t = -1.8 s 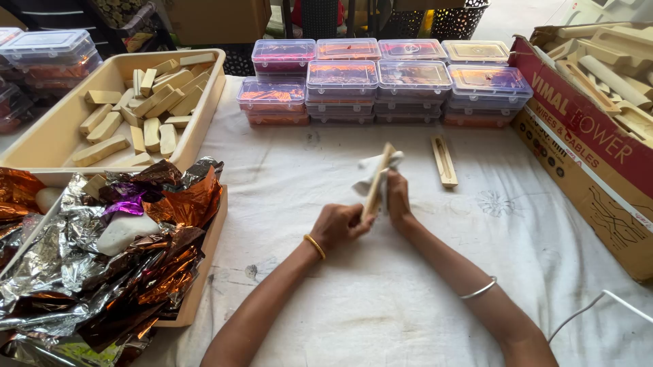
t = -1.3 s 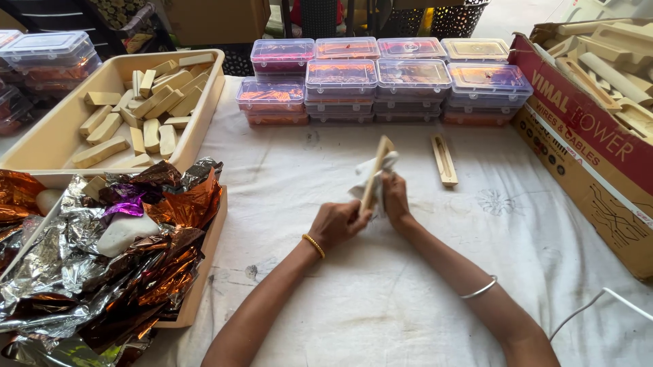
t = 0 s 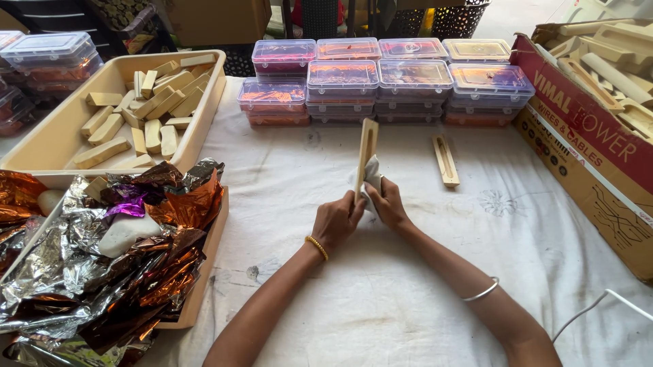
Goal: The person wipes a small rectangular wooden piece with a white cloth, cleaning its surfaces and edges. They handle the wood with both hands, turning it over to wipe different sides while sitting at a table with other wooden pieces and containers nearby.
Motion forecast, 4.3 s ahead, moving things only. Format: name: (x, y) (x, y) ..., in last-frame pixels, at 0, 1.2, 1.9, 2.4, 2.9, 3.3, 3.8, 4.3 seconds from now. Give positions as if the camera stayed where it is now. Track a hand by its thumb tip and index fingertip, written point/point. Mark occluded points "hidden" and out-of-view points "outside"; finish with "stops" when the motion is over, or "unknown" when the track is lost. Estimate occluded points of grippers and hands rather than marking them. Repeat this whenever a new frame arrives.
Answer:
grooved wooden piece: (365, 161) (386, 178) (359, 189) (366, 187) (360, 189) (355, 190) (366, 187) (369, 191)
white cloth: (372, 179) (399, 172) (364, 174) (376, 179) (349, 186) (361, 182) (373, 178) (356, 190)
left hand: (364, 201)/(356, 206) (363, 201)/(358, 209) (340, 185)/(340, 195) (338, 184)/(339, 193) (339, 186)/(342, 190) (338, 186)/(340, 195) (345, 187)/(344, 191) (347, 231)/(340, 209)
right hand: (367, 185)/(366, 188) (407, 164)/(397, 167) (363, 187)/(365, 176) (387, 187)/(381, 175) (364, 187)/(352, 169) (367, 190)/(363, 179) (382, 183)/(379, 171) (363, 193)/(361, 183)

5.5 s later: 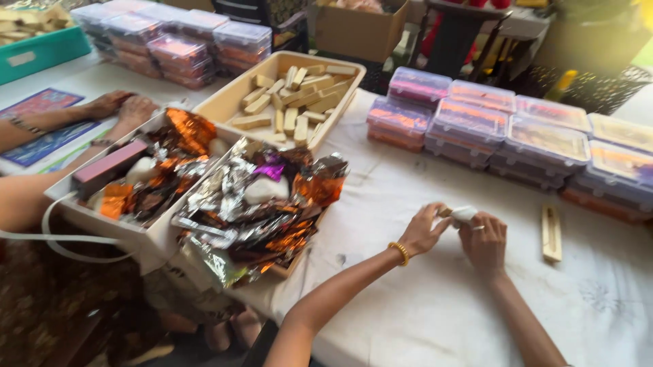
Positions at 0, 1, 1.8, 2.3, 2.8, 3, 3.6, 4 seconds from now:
grooved wooden piece: (455, 216) (468, 218) (466, 212) (468, 211) (472, 213) (466, 215) stops
white cloth: (463, 215) (455, 215) (480, 205) (484, 209) (485, 207) (478, 214) (459, 217) (476, 207)
left hand: (452, 221)/(444, 206) (449, 217)/(445, 222) (445, 205)/(442, 212) (447, 204)/(445, 209) (450, 209)/(449, 211) (452, 215)/(454, 210) (455, 224)/(457, 212) (444, 208)/(449, 208)
right hand: (461, 224)/(470, 214) (457, 222)/(459, 208) (485, 215)/(490, 203) (486, 218)/(491, 205) (485, 220)/(490, 207) (478, 218)/(480, 206) (462, 222)/(465, 208) (480, 215)/(486, 203)

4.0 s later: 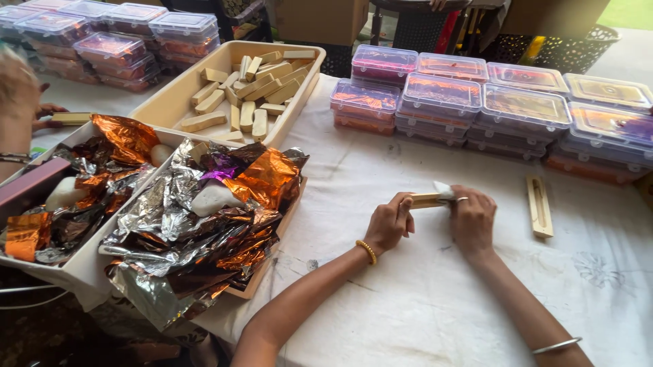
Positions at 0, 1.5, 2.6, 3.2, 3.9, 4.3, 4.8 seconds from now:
grooved wooden piece: (435, 200) (426, 203) (435, 208) (439, 207) (447, 209) (437, 209) (444, 210)
white cloth: (446, 193) (432, 195) (423, 209) (459, 188) (474, 191) (475, 192) (470, 190)
left hand: (412, 198)/(418, 197) (413, 204)/(417, 200) (422, 212)/(419, 207) (419, 210)/(424, 202) (427, 223)/(431, 207) (411, 208)/(416, 210) (426, 224)/(427, 208)
right hand: (451, 199)/(455, 187) (436, 203)/(438, 192) (432, 214)/(426, 203) (469, 192)/(463, 183) (481, 189)/(476, 191) (479, 193)/(477, 192) (477, 191)/(473, 186)

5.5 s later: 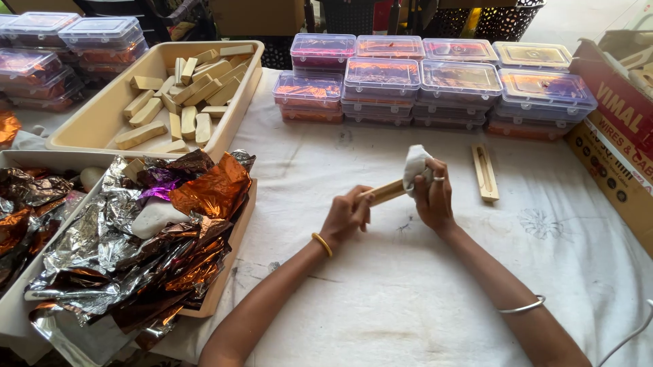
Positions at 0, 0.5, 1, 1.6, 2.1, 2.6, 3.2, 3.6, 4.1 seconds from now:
grooved wooden piece: (389, 191) (395, 190) (389, 188) (385, 191) (374, 195) (386, 192) (383, 193) stops
white cloth: (414, 167) (416, 169) (412, 171) (367, 190) (383, 197) (405, 192) (399, 192) (374, 200) (383, 196)
left hand: (375, 197)/(379, 194) (381, 204)/(381, 187) (378, 199)/(377, 184) (368, 195)/(361, 189) (362, 193)/(355, 185) (362, 188)/(355, 187) (361, 189)/(355, 188) (367, 194)/(362, 189) (367, 194)/(362, 189)
right hand: (423, 172)/(423, 161) (427, 168)/(422, 160) (424, 168)/(416, 163) (375, 197)/(376, 181) (387, 199)/(385, 183) (408, 193)/(407, 183) (401, 196)/(400, 182) (377, 201)/(375, 185) (384, 195)/(384, 182)

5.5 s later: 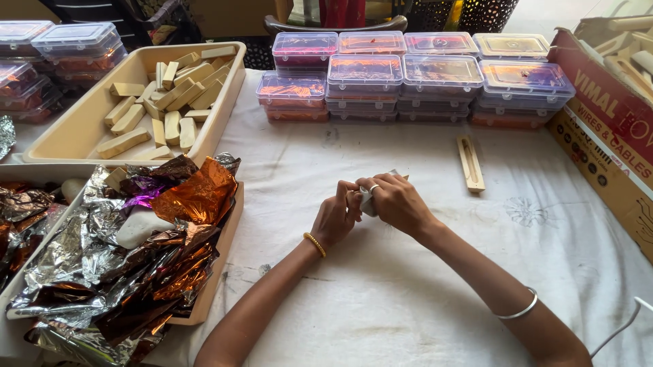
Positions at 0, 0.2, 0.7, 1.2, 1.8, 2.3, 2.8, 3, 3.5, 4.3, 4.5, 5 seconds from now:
grooved wooden piece: (375, 190) (366, 192) (374, 195) (384, 191) (365, 165) (346, 182) (358, 210) (373, 217) (386, 196) (388, 197) (388, 188) (386, 200)
white cloth: (367, 201) (378, 193) (362, 202) (367, 199) (378, 191) (371, 198) (371, 183) (379, 182) (411, 165) (410, 173) (429, 170) (406, 178)
left hand: (360, 194)/(354, 189) (358, 193)/(352, 185) (354, 192)/(348, 189) (358, 192)/(352, 190) (367, 200)/(354, 170) (358, 196)/(338, 168) (360, 198)/(362, 194) (379, 225)/(373, 205) (380, 226)/(383, 188) (376, 212)/(384, 189) (371, 202)/(379, 185) (378, 211)/(388, 192)
right hand: (367, 194)/(362, 183) (376, 190)/(373, 179) (364, 194)/(359, 180) (365, 191)/(368, 185) (383, 182)/(384, 171) (370, 199)/(371, 178) (376, 189)/(378, 163) (385, 180)/(389, 158) (420, 164)/(408, 164) (425, 165)/(410, 172) (450, 164)/(427, 160) (421, 164)/(407, 179)

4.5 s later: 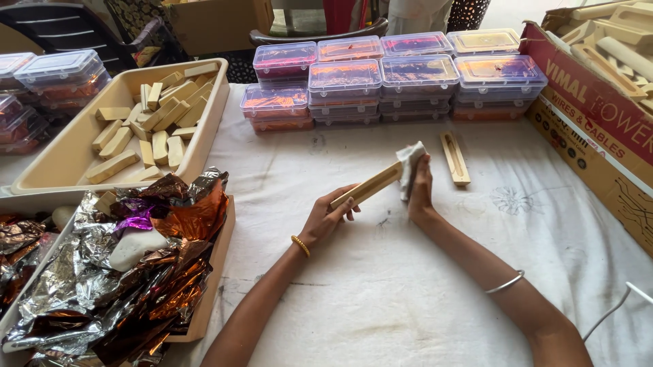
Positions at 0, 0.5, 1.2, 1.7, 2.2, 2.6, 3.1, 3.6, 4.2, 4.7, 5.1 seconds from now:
grooved wooden piece: (369, 187) (368, 199) (361, 196) (358, 195) (350, 200) (351, 195) (364, 194) (360, 188) (361, 190) (358, 193) (361, 189)
white cloth: (409, 166) (389, 176) (386, 180) (384, 178) (358, 192) (365, 189) (342, 193) (376, 181) (378, 182) (354, 193) (389, 171)
left hand: (354, 202)/(361, 185) (362, 210)/(369, 191) (349, 202)/(355, 192) (349, 201)/(354, 192) (345, 195)/(344, 200) (345, 194)/(341, 196) stops
right hand: (428, 159)/(407, 156) (401, 161)/(390, 177) (393, 167)/(387, 174) (388, 168)/(385, 170) (353, 208)/(360, 182) (366, 193)/(360, 183) (349, 194)/(346, 186) (379, 179)/(376, 175) (379, 182)/(379, 176) (358, 195)/(355, 184) (389, 175)/(390, 165)

